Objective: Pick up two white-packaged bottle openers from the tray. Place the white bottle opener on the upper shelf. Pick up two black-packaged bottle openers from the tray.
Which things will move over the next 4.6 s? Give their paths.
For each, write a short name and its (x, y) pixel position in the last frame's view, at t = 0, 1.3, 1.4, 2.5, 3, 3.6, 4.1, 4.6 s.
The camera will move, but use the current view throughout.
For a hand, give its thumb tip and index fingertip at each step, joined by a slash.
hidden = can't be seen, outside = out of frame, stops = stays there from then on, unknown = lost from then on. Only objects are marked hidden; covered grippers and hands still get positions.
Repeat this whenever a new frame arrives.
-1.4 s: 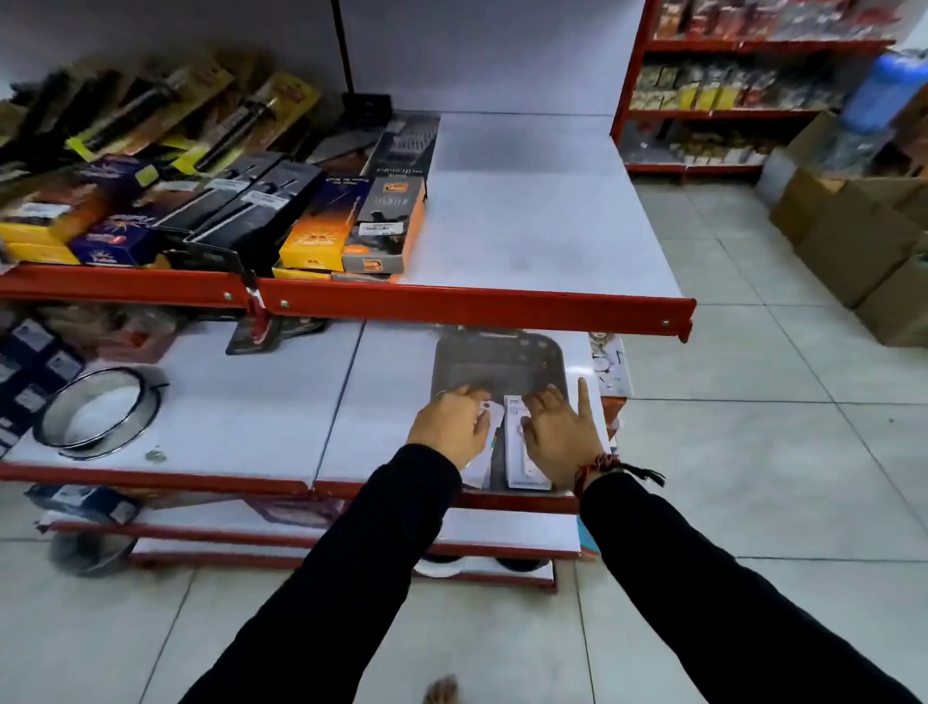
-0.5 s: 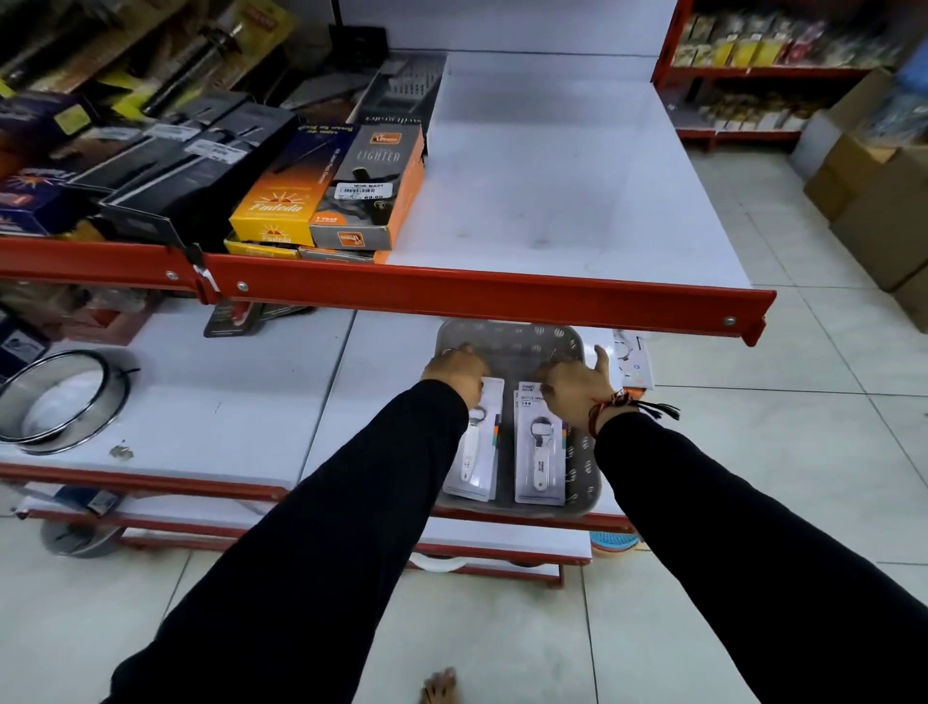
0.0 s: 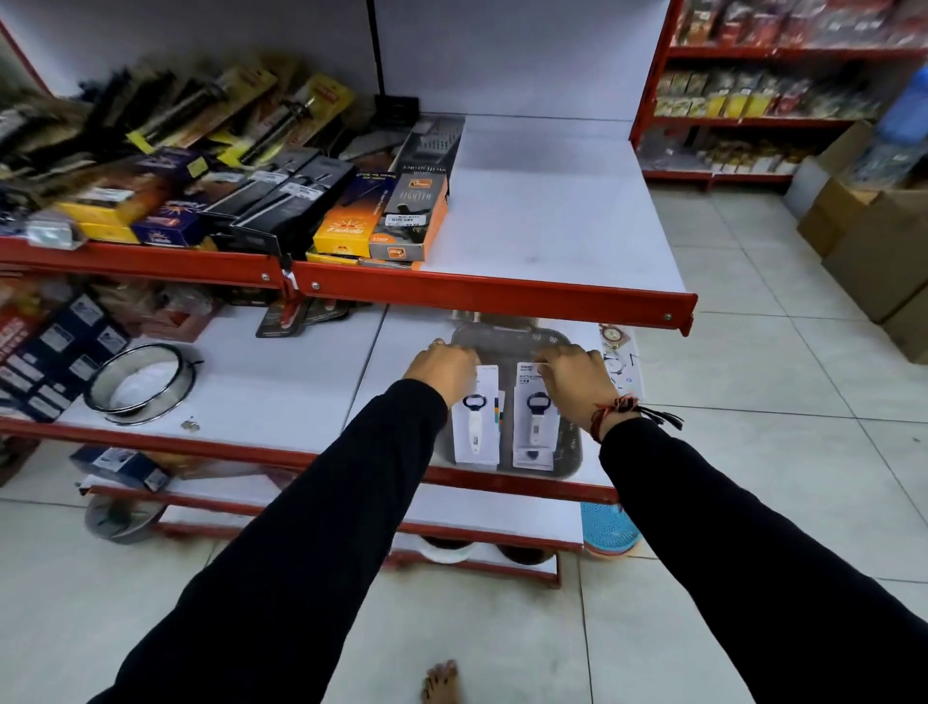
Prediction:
white bottle opener in card pack: (476, 417) (484, 197) (477, 206) (467, 249) stops
white bottle opener in card pack: (536, 411) (555, 192) (539, 209) (520, 253) stops
black bottle opener in card pack: (534, 456) (534, 456) (534, 456) (534, 456) (534, 456) (534, 456) (532, 434) (531, 434)
left hand: (457, 366)/(464, 368) (468, 119)/(481, 126) (469, 131)/(479, 139) (483, 203)/(489, 153) (487, 362)/(502, 323) (478, 396)/(491, 383) (479, 406)/(486, 384) (474, 386)/(487, 377)
right hand: (549, 365)/(538, 358) (574, 116)/(558, 112) (559, 134)/(543, 134) (527, 216)/(539, 177) (519, 385)/(521, 347) (531, 399)/(535, 381) (535, 393)/(536, 386) (536, 396)/(536, 394)

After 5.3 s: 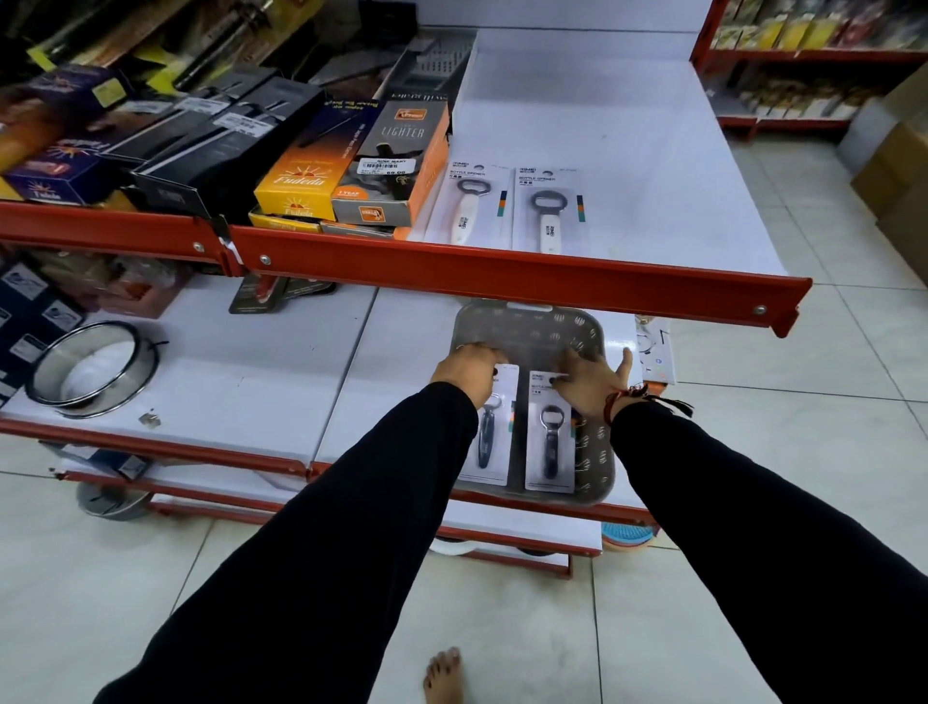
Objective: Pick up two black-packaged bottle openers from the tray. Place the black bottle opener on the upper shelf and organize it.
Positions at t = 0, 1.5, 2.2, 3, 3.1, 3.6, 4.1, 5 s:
black bottle opener in card pack: (489, 425) (637, 139) (619, 199) (611, 235) (611, 235) (611, 235) (611, 235) (623, 219)
black bottle opener in card pack: (551, 433) (765, 156) (702, 214) (695, 236) hidden hidden hidden (717, 229)
left hand: (480, 372)/(502, 360) (618, 13)/(646, 33) (602, 128)/(623, 144) (491, 179)/(500, 135) (480, 214)/(488, 155) (477, 240)/(486, 173) (473, 242)/(485, 170) (636, 251)/(629, 197)
right hand: (558, 377)/(558, 362) (822, 20)/(780, 24) (721, 141)/(693, 145) (568, 179)/(568, 151) (545, 215)/(547, 174) (523, 227)/(538, 182) (523, 229)/(536, 187) (701, 244)/(688, 195)

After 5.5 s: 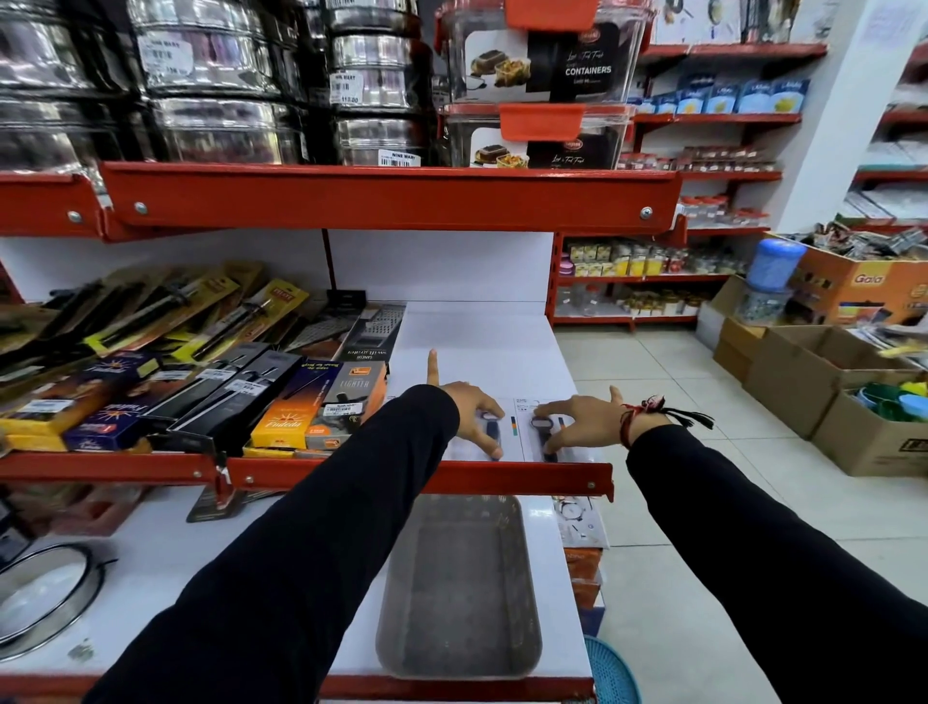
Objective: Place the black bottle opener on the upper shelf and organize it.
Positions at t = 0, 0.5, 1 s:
right hand: (541, 446)/(535, 411) (540, 445)/(533, 411) (535, 427)/(535, 394)

